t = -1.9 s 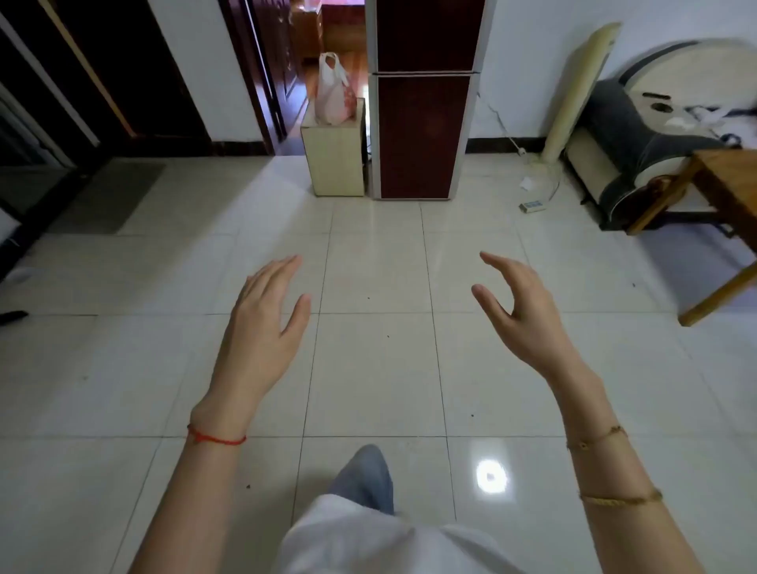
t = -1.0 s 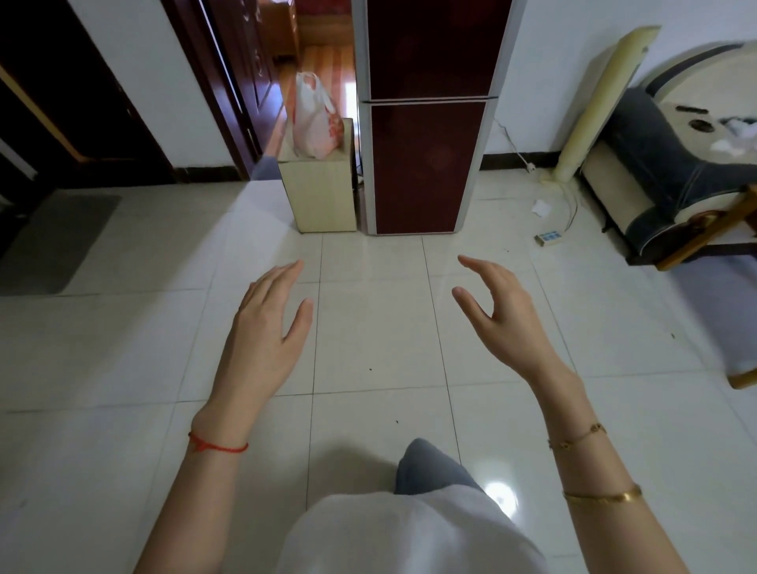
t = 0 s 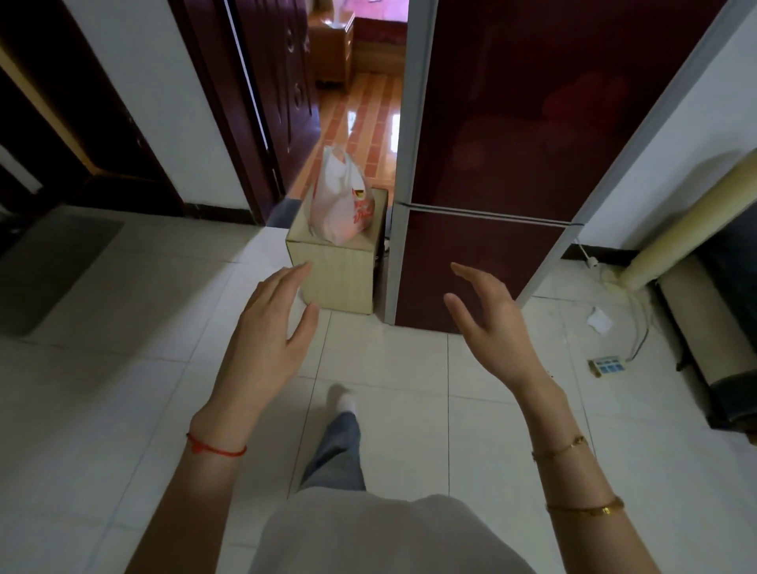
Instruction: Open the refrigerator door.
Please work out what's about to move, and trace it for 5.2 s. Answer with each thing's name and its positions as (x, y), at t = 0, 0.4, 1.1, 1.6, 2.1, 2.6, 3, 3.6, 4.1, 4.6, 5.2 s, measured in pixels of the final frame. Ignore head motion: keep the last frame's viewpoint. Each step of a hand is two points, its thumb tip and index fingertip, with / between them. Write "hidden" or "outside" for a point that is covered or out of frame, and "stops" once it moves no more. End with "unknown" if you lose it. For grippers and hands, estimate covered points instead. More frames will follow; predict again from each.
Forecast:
maroon upper refrigerator door: (538, 104) (538, 104) (538, 104) (538, 104) (584, 31) (605, 30) (612, 41) (622, 78) (728, 103) outside outside
left hand: (313, 304)/(307, 263) (324, 181)/(324, 155) (353, 130)/(353, 113) (406, 75)/(402, 52) (407, 71)/(410, 54) (409, 73)/(408, 87) (436, 93)/(432, 114) (482, 108)/(489, 60) (553, 165)/(573, 112) (642, 194)/(676, 146) outside
right hand: (448, 295)/(453, 266) (416, 187)/(424, 169) (424, 128)/(434, 110) (427, 34)/outside (418, 31)/outside (418, 52)/(444, 8) (444, 77)/(491, 31) (534, 131)/(572, 76) (677, 196)/outside outside outside

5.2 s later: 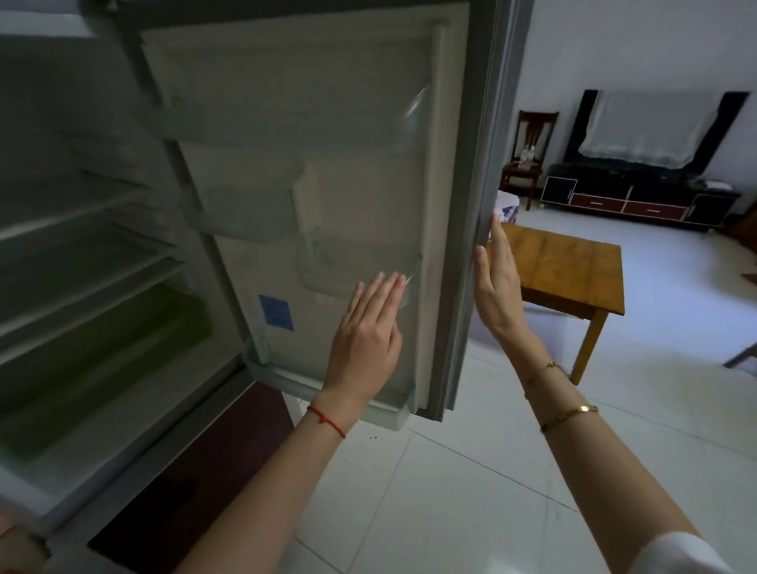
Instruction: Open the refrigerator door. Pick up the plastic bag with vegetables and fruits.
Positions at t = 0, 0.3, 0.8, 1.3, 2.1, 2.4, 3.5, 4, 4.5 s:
maroon upper refrigerator door: (331, 207) (328, 193) (301, 190) (277, 194) (272, 198) (293, 318) stops
left hand: (389, 320)/(397, 275) (417, 290)/(423, 250) (440, 236)/(437, 212) (438, 210)/(428, 193) (439, 222)/(430, 192) (417, 250)/(401, 225) (353, 453)/(311, 440) outside outside
right hand: (478, 246)/(497, 215) (480, 225)/(492, 200) (467, 183)/(466, 170) (446, 165)/(442, 155) (460, 185)/(459, 168) (458, 215)/(454, 193) (395, 336)/(372, 315) (235, 454)/(201, 432) outside

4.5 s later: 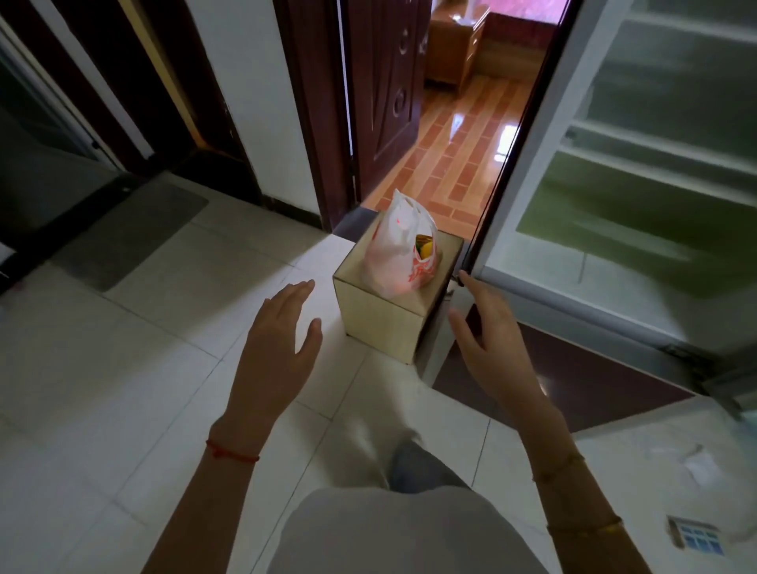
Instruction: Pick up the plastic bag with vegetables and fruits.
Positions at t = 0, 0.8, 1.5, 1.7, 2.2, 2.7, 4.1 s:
white plastic bag with red print: (401, 251) (401, 251) (403, 255) (404, 259) (405, 257) (393, 253) (442, 352)
green bell pepper: hidden (407, 233) (407, 233) (407, 233) (407, 233) (399, 243) (443, 351)
red bell pepper: hidden hidden hidden hidden hidden (371, 203) (400, 290)
orange: hidden hidden hidden hidden hidden (381, 186) (433, 278)
left hand: (318, 320)/(311, 285) (349, 168)/(351, 151) (397, 211)/(394, 206) (408, 214)/(405, 212) (397, 203)/(402, 203) (369, 175)/(372, 172) (436, 245)/(462, 227)
right hand: (450, 308)/(458, 273) (420, 163)/(431, 150) (417, 193)/(415, 183) (414, 202)/(408, 190) (412, 186)/(414, 192) (421, 178)/(415, 181) (523, 321)/(519, 309)

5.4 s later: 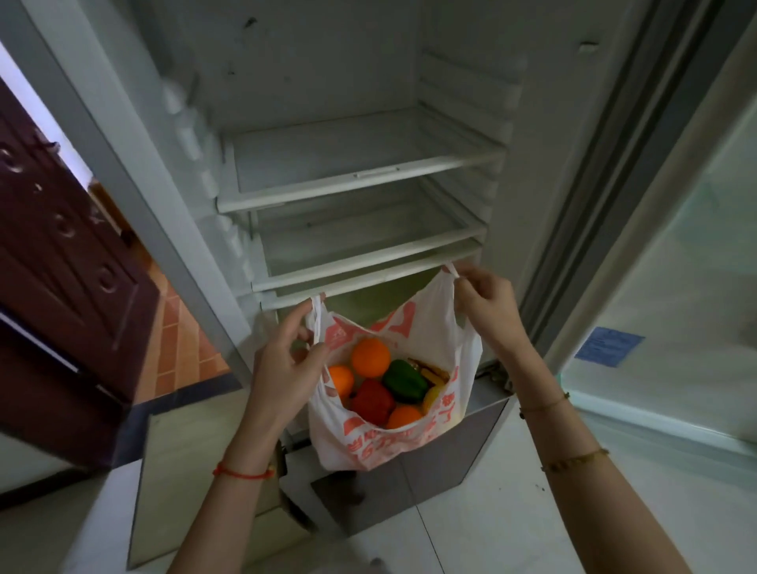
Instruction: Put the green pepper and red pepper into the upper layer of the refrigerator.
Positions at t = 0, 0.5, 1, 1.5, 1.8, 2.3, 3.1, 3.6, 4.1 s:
white plastic bag with red print: (390, 385) (408, 381) (423, 384) (417, 377) (412, 378) (408, 375) (402, 376) (417, 379) (404, 380)
green bell pepper: (406, 380) (419, 375) (406, 381) (396, 374) (396, 356) (331, 135) (266, 137) stops
red bell pepper: (371, 402) (391, 397) (403, 394) (394, 390) (394, 391) (391, 382) (386, 381) (394, 392) (369, 396)
orange: hidden hidden (398, 425) (386, 415) hidden hidden hidden hidden hidden
orange: (370, 357) (385, 354) (396, 353) (386, 349) (379, 348) (385, 345) stops
left hand: (326, 342)/(323, 296) (352, 355)/(344, 308) (363, 362)/(350, 314) (357, 359)/(346, 314) (354, 346)/(341, 306) (357, 329)/(340, 290) (345, 333)/(330, 292) (356, 351)/(344, 308) (355, 358)/(341, 314)
right hand: (460, 280)/(447, 272) (440, 292)/(461, 279) (406, 386)/(400, 359) (400, 395)/(396, 344) (402, 373)/(397, 337) (332, 169)/(349, 120) (288, 164)/(312, 115) (393, 380)/(393, 367) (359, 409)/(372, 366)

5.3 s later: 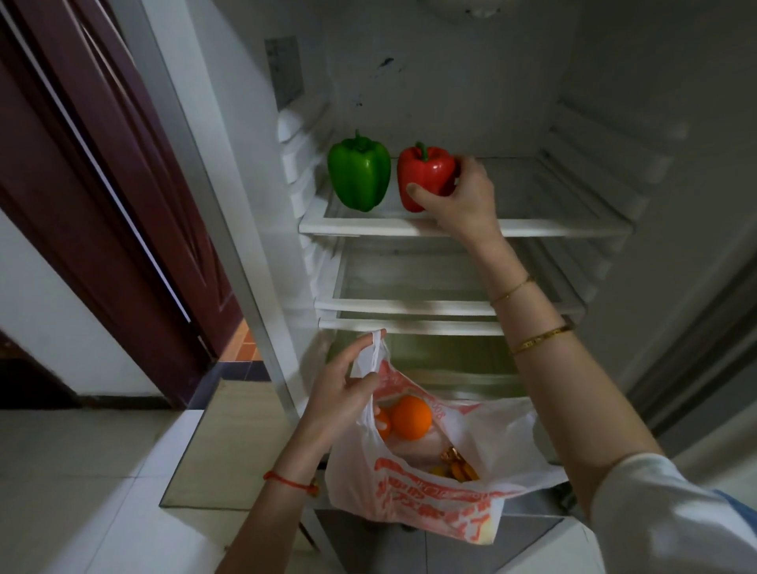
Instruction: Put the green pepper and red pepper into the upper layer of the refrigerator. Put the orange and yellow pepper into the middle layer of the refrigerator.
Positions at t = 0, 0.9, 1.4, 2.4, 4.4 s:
white plastic bag with red print: (426, 456) (434, 469) (436, 463) (426, 463) (431, 459)
orange: hidden hidden (378, 490) (414, 339) (356, 266)
left hand: (378, 376)/(387, 331) (371, 414)/(377, 361) (365, 441)/(376, 388) (356, 393)/(358, 349) (354, 437)/(356, 389)
right hand: (409, 189)/(444, 158) (405, 423)/(401, 419) (372, 503)/(369, 459) (408, 367)/(432, 318) (363, 490)/(355, 459)

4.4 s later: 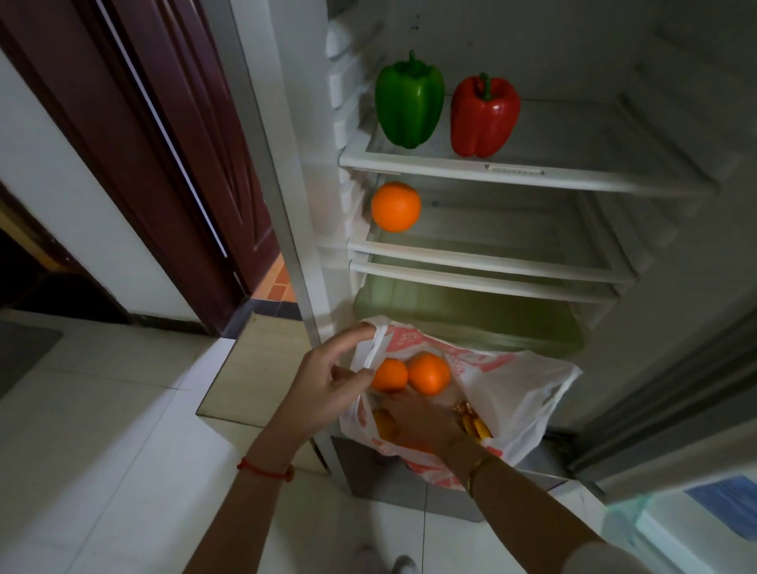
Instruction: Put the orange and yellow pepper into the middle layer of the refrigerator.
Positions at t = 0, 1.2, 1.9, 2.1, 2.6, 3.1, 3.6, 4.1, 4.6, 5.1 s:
white plastic bag with red print: (450, 402) (462, 410) (451, 410) (445, 409) (442, 412) (443, 407) (440, 409) (434, 402) (438, 405) (449, 411)
orange: (428, 373) (435, 375) (428, 373) (430, 376) (425, 372) (422, 364) (461, 270) (447, 215) stops
yellow potato-shaped vegetable: (386, 424) (589, 119) (543, 128) stops
left hand: (377, 372)/(383, 328) (425, 324)/(436, 287) (410, 327)/(423, 290) (407, 334)/(420, 296) (392, 351)/(402, 309) (386, 345)/(394, 305) (394, 331)/(408, 291) (392, 325)/(405, 285) (388, 333)/(401, 292) (381, 348)/(388, 310)
right hand: (377, 426)/(372, 399) (564, 137)/(612, 117) (530, 142)/(593, 115) (524, 216)/(522, 233) (417, 373)/(430, 357) (401, 381)/(436, 335) (444, 294)/(485, 254) (431, 226)/(469, 210) (461, 260)/(466, 273) (381, 401)/(379, 357)

